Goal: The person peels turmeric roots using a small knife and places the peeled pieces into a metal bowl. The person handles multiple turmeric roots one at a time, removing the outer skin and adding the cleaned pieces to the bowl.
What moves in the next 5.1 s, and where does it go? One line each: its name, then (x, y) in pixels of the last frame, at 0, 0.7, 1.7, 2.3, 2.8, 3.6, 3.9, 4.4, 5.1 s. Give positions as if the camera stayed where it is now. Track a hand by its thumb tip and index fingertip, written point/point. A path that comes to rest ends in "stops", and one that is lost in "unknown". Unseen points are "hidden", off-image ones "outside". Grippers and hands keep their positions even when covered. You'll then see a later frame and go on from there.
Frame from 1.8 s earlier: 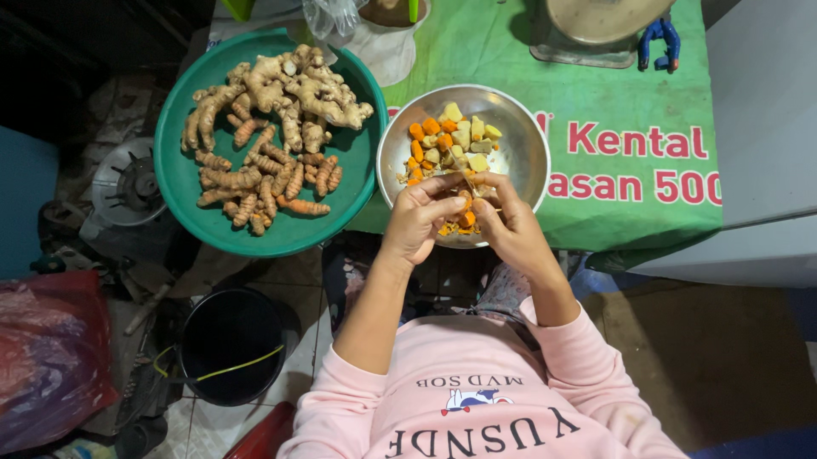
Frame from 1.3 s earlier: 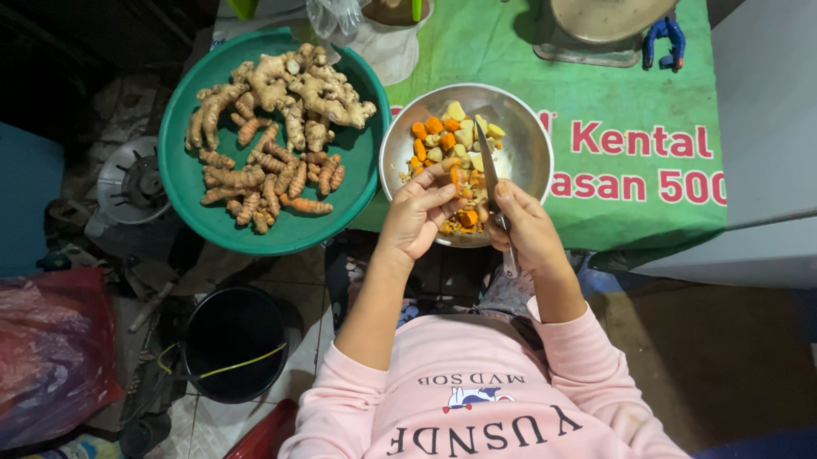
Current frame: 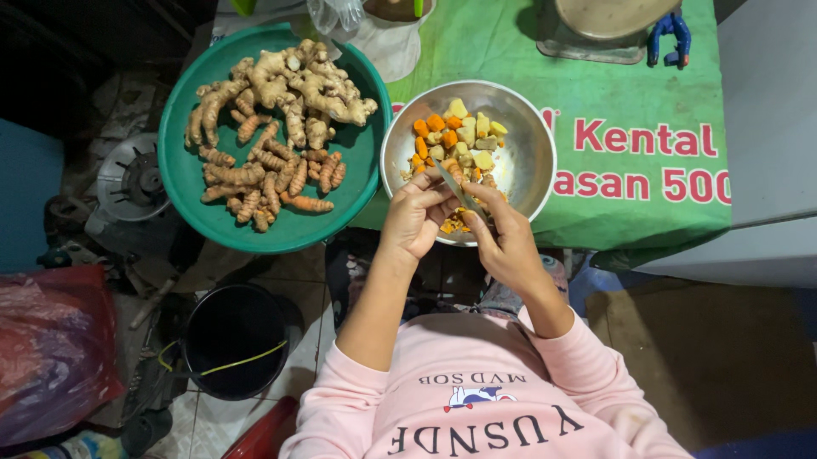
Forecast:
small kitchen knife: (465, 201) (469, 192) (473, 198) (477, 199) (488, 178) (494, 195) (469, 188) (461, 204) (455, 196)
small partly peeled turmeric root: (449, 182) (460, 186) (463, 188) (467, 204) (455, 181) (445, 174) stops
left hand: (443, 188)/(447, 169) (454, 192)/(455, 175) (453, 195)/(457, 174) (457, 201)/(463, 182) (449, 191)/(452, 167) (443, 190)/(441, 158) (443, 185)/(444, 155) (440, 205)/(446, 163) (443, 196)/(442, 166)
right hand: (469, 217)/(469, 188) (473, 205)/(474, 180) (477, 215)/(472, 181) (481, 210)/(476, 184) (489, 181)/(477, 179) (485, 202)/(489, 159) (479, 208)/(471, 174) (471, 221)/(460, 182) (465, 218)/(457, 183)

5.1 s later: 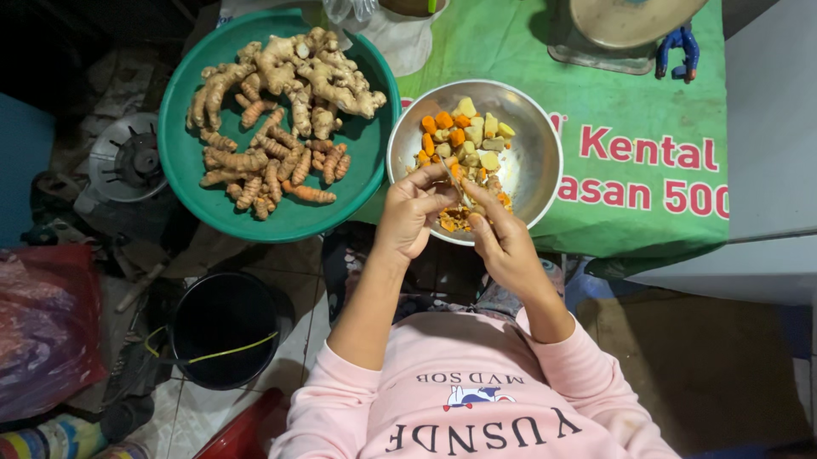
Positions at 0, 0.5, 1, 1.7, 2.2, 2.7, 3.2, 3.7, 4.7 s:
small kitchen knife: (463, 196) (465, 193) (462, 192) (430, 179) (455, 180) (436, 165) (329, 185) (313, 187) (305, 180)
small partly peeled turmeric root: (456, 175) (452, 170) (449, 173) (424, 163) (418, 169) (371, 163) (321, 156) (303, 166) (305, 172)
left hand: (450, 196)/(451, 166) (445, 187)/(444, 163) (446, 188)/(443, 163) (423, 177)/(419, 157) (415, 182)/(414, 152) (368, 176)/(363, 151) (322, 177)/(304, 154) (310, 185)/(289, 173) (311, 184)/(296, 168)
right hand: (472, 219)/(466, 184) (470, 210)/(463, 176) (467, 206)/(461, 172) (431, 188)/(427, 161) (457, 171)/(448, 155) (419, 165)/(415, 127) (338, 198)/(321, 166) (323, 199)/(312, 176) (313, 193)/(297, 167)

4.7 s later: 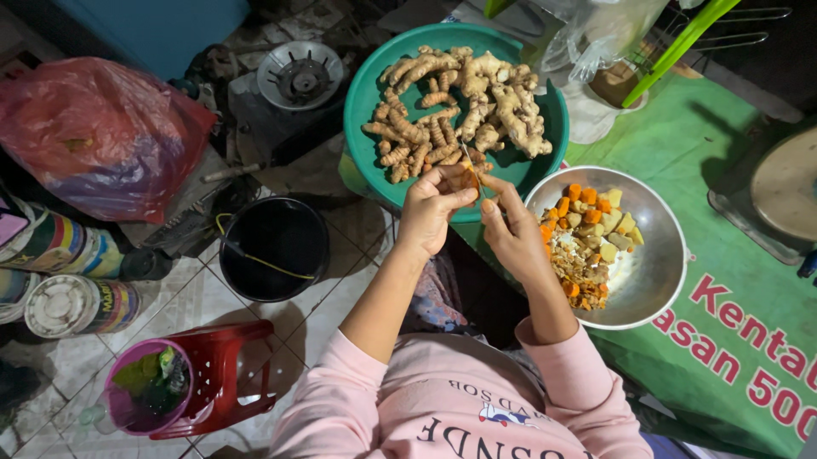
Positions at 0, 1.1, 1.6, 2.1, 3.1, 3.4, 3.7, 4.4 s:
small kitchen knife: (480, 186) (489, 184) (508, 197) (629, 235) (574, 262) stops
small partly peeled turmeric root: (471, 179) (481, 182) (484, 188) (477, 183) (567, 231) (572, 234) stops
left hand: (469, 191)/(465, 170) (472, 195)/(475, 173) (473, 198)/(483, 172) (467, 188)/(473, 166) (548, 246)/(563, 219) (554, 248)/(568, 223) (557, 252)/(567, 229) (560, 249)/(571, 229)
right hand: (481, 201)/(479, 173) (494, 202)/(489, 176) (512, 195)/(497, 181) (610, 233)/(616, 235) (571, 282)/(581, 246) (573, 283)/(582, 251) (572, 279)/(582, 253) (574, 278)/(588, 246)

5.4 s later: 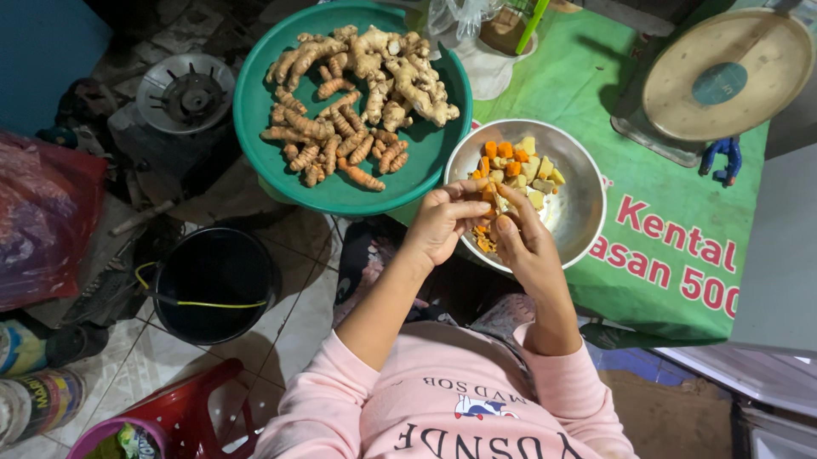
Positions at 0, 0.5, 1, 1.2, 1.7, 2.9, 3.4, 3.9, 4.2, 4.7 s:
small kitchen knife: (499, 210) (502, 213) (567, 200) (568, 204) (502, 219) (499, 218) (501, 216) (561, 228) (571, 212) (535, 225)
right hand: (501, 220)/(500, 188) (504, 218)/(502, 199) (556, 198)/(547, 212) (550, 213)/(548, 196) (503, 237)/(505, 200) (500, 235)/(502, 202) (500, 229)/(504, 203) (570, 211)/(554, 204) (559, 213)/(547, 216) (527, 227)/(527, 191)

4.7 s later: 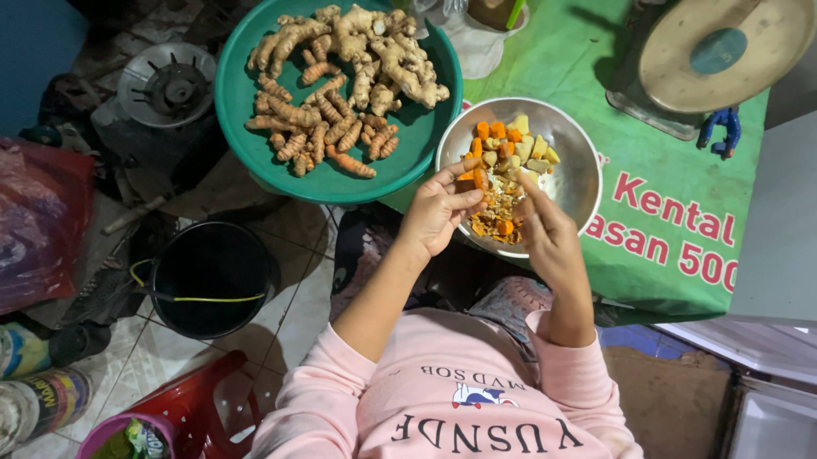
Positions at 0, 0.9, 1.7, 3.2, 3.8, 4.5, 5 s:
small kitchen knife: (530, 204) (493, 206) (494, 205) (500, 207) (502, 208) (506, 209) (538, 213)
small partly peeled turmeric root: (480, 181) (480, 176) (481, 183) (488, 193) (490, 198) (495, 208) (491, 194)
left hand: (476, 191)/(476, 163) (469, 197)/(471, 165) (476, 197)/(477, 173) (483, 204)/(487, 185) (485, 204)/(492, 187) (489, 207)/(499, 194) (479, 195)/(487, 171)
right hand: (521, 207)/(521, 169) (494, 220)/(496, 189) (496, 218)/(497, 187) (500, 218)/(502, 192) (502, 220)/(503, 193) (510, 214)/(507, 194) (548, 199)/(530, 194)

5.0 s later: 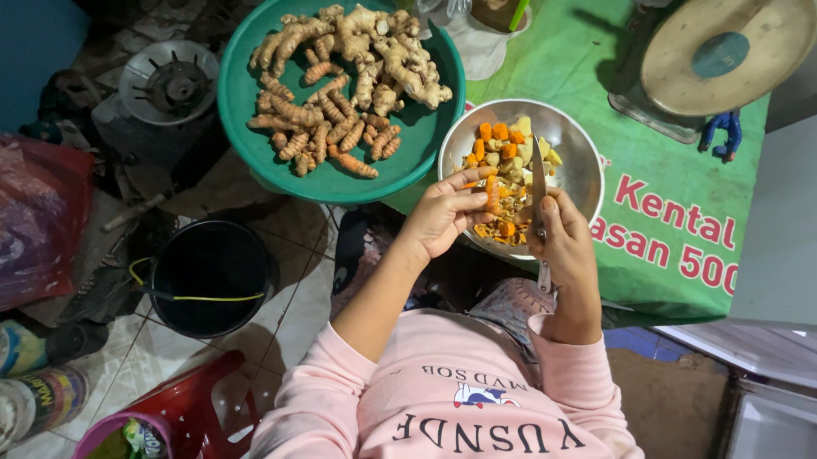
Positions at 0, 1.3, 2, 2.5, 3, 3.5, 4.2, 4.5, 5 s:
small kitchen knife: (540, 214) (489, 214) (490, 211) (489, 211) (492, 211) (497, 207) (518, 217) (516, 201) (474, 213)
small partly peeled turmeric root: (493, 195) (476, 182) (477, 185) (479, 186) (483, 187) (486, 192) (477, 193) (470, 190) (466, 184)
left hand: (481, 195)/(489, 171) (465, 194)/(468, 171) (467, 199)/(468, 178) (470, 199)/(471, 178) (473, 200)/(475, 178) (477, 202)/(482, 179) (466, 194)/(472, 174) (459, 192)/(463, 170) (455, 195)/(457, 171)
right hand: (550, 200)/(532, 195) (488, 226)/(491, 190) (489, 218)/(491, 194) (489, 225)/(492, 194) (493, 223)/(493, 187) (500, 218)/(498, 188) (526, 203)/(513, 192) (518, 207)/(516, 172) (476, 226)/(474, 191)

